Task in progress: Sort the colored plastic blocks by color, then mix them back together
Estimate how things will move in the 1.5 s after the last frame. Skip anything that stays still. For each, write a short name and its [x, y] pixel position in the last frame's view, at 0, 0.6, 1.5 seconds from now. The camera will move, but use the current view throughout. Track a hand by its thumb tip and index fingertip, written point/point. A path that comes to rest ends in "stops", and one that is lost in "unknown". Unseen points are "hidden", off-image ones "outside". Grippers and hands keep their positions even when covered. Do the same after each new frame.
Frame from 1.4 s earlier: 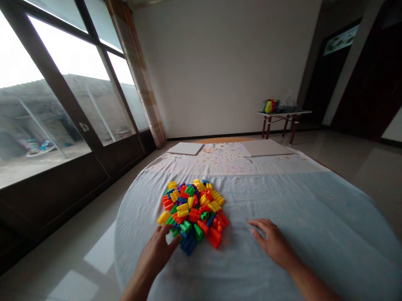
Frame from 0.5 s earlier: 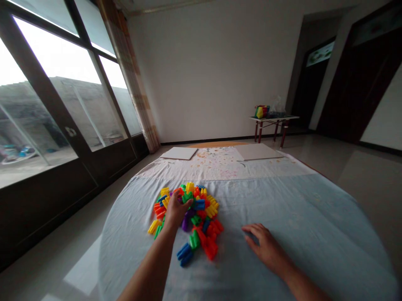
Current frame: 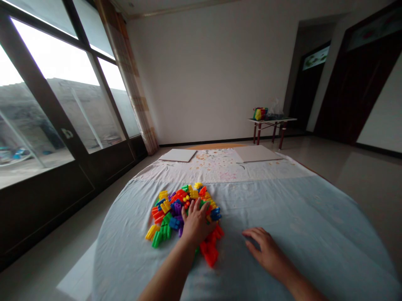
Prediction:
left hand: [213, 223]/[209, 204] [226, 234]/[227, 218] [238, 226]/[234, 215]

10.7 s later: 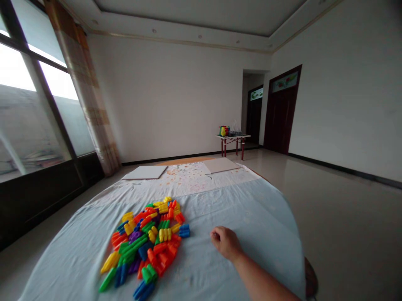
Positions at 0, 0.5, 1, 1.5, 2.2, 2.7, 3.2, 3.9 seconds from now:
right hand: [213, 235]/[211, 239] [214, 237]/[212, 241] [196, 248]/[193, 243] [170, 258]/[167, 234] [174, 223]/[173, 216] [201, 238]/[199, 237] [196, 240]/[194, 240] [110, 254]/[117, 240]

